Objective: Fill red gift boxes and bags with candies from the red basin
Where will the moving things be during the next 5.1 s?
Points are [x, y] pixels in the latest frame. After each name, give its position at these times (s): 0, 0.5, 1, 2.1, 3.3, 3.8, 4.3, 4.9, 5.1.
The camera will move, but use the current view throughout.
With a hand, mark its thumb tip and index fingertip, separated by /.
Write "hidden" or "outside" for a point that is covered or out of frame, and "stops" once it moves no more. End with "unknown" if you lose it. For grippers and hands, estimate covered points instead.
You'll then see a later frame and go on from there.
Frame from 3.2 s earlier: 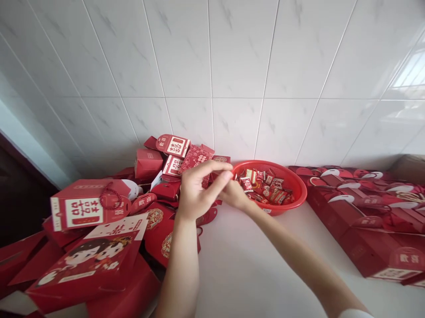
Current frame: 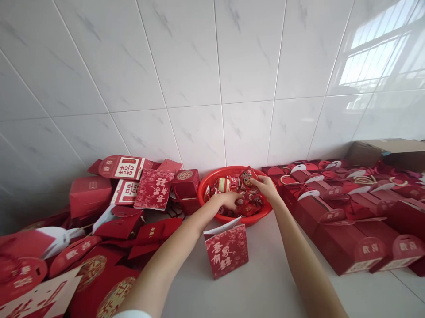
red floral gift bag: [226, 250] [226, 250] [226, 250] [226, 250] [223, 252] [222, 245] [222, 252] [219, 257] [218, 253]
red wrapped candy packets: [248, 178] [248, 177] [248, 177] [243, 220] [246, 212] [242, 203] [222, 208] [217, 224] hidden
small wrapped candies: hidden hidden [235, 187] [200, 218] hidden hidden hidden hidden hidden
left hand: [236, 214]/[246, 203] [238, 213]/[242, 206] [243, 194]/[243, 186] [217, 217]/[214, 232] [234, 231]/[227, 217] [219, 215]/[221, 218] [219, 234]/[215, 226] [216, 241]/[221, 217] [218, 233]/[223, 215]

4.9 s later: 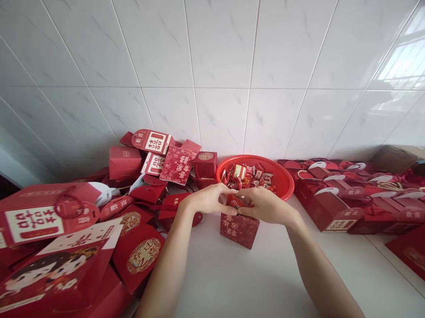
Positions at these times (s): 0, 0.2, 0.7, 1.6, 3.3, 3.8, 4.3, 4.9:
red floral gift bag: [239, 228] [239, 225] [240, 219] [252, 202] [377, 248] [378, 252] stops
red gift box with gold emblem and cord handles: [171, 208] [171, 208] [171, 208] [171, 208] [171, 208] [171, 208] [171, 208] [228, 236]
left hand: [237, 215]/[240, 197] [239, 208]/[242, 195] [238, 201]/[241, 195] [242, 179]/[241, 173] [256, 193]/[259, 191] [243, 188]/[247, 186] [206, 173]/[209, 170] [234, 199]/[235, 192]
right hand: [240, 208]/[236, 206] [249, 190]/[246, 193] [250, 203]/[250, 197] [258, 185]/[255, 184] [396, 238]/[407, 245] [237, 222]/[236, 225] [200, 208]/[203, 210] [241, 211]/[241, 218]

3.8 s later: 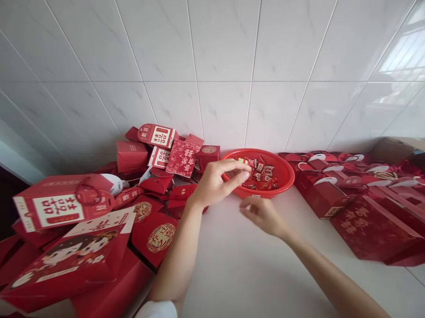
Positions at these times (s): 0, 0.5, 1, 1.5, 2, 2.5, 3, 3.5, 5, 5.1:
red gift box with gold emblem and cord handles: [180, 200] [180, 200] [233, 221] [247, 222] [247, 218] [249, 218] [243, 225] stops
red satin ribbon: hidden hidden [237, 186] [246, 190] [232, 170] [231, 185] [256, 196] hidden hidden hidden
left hand: [248, 174]/[252, 173] [215, 161]/[217, 159] [239, 187]/[240, 181] [239, 191]/[246, 193] [230, 158]/[229, 156] [234, 160]/[232, 158] [250, 177]/[264, 175] [252, 186]/[260, 185] [246, 210]/[249, 195] [246, 204]/[247, 189]
right hand: [242, 208]/[241, 211] [206, 197]/[209, 199] [246, 198]/[245, 204] [259, 204]/[260, 213] [245, 206]/[250, 213] [242, 193]/[239, 194] [271, 171]/[258, 170] [341, 139]/[344, 136] [261, 174]/[262, 172] [261, 187]/[260, 180]

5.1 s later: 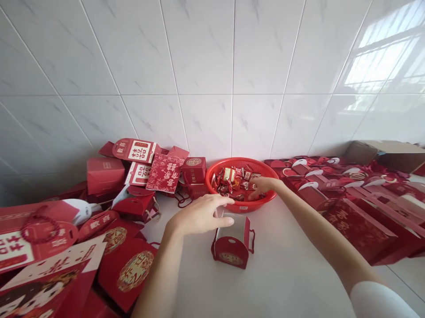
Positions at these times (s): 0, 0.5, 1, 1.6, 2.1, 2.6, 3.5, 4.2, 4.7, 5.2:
shiny red-orange snack packet: hidden [239, 191] [247, 173] [252, 166] [246, 170] [240, 171] [249, 161] [255, 169] [235, 199] [237, 221]
handful of wrapped candies: hidden hidden hidden hidden hidden [230, 175] [225, 187] [231, 221] [235, 246] [235, 246]
left hand: [231, 220]/[233, 203] [232, 191]/[235, 189] [248, 189]/[247, 184] [246, 181]/[245, 181] [239, 176]/[241, 174] [238, 169]/[238, 169] [230, 178]/[232, 182] [237, 220]/[247, 206] [230, 247]/[233, 222] [223, 248]/[229, 220]
right hand: [250, 198]/[248, 190] [240, 199]/[237, 197] [239, 179]/[243, 176] [252, 158]/[246, 166] [242, 172]/[244, 166] [244, 171]/[245, 171] [254, 160]/[255, 162] [259, 164]/[260, 168] [239, 197]/[239, 196] [242, 214]/[241, 212]

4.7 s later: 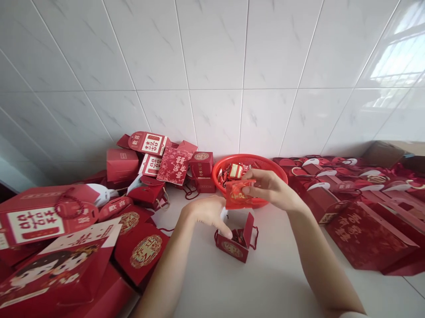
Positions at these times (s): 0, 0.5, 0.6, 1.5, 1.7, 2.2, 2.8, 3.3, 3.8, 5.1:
red gift box with gold emblem and cord handles: [234, 239] [235, 239] [235, 240] [235, 238] [234, 237] [233, 238] [235, 238] [239, 230] [246, 232] hidden
shiny red-orange snack packet: [239, 193] [241, 214] [239, 218] hidden hidden hidden hidden hidden hidden hidden
left hand: [232, 239]/[237, 215] [226, 238]/[233, 213] [226, 238]/[233, 213] [235, 235]/[234, 217] [242, 236]/[237, 228] [229, 230]/[232, 214] [234, 233]/[234, 221] [244, 202]/[247, 194] [259, 204]/[262, 186] [239, 186]/[241, 181]
right hand: [243, 190]/[244, 190] [246, 208]/[245, 206] [243, 210]/[241, 207] [246, 221]/[246, 212] [247, 220]/[244, 210] [247, 220]/[242, 220] [255, 225]/[261, 234] [251, 205]/[252, 210] [240, 204]/[251, 209] unknown

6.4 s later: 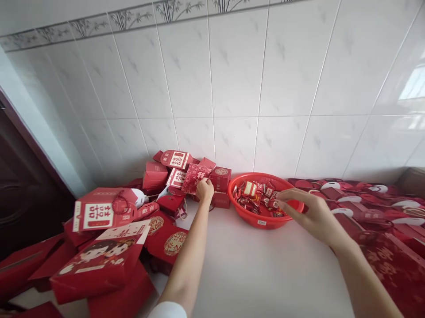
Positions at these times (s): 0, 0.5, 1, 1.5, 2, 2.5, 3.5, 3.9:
red gift box with round gold emblem: [220, 179] [236, 180] [251, 223] [250, 224] [248, 227] [241, 241] [251, 248] [251, 248]
left hand: [211, 179]/[214, 178] [220, 157]/[222, 157] [239, 192]/[245, 196] [249, 213]/[257, 203] [236, 223]/[239, 224] [227, 231]/[236, 225] [234, 235]/[240, 228] [238, 233]/[239, 230]
right hand: [280, 202]/[276, 202] [268, 177]/[257, 180] [260, 189]/[259, 192] [252, 195]/[250, 199] [252, 198]/[253, 200] [262, 210]/[261, 220] [266, 255]/[263, 238] [270, 206]/[264, 205]

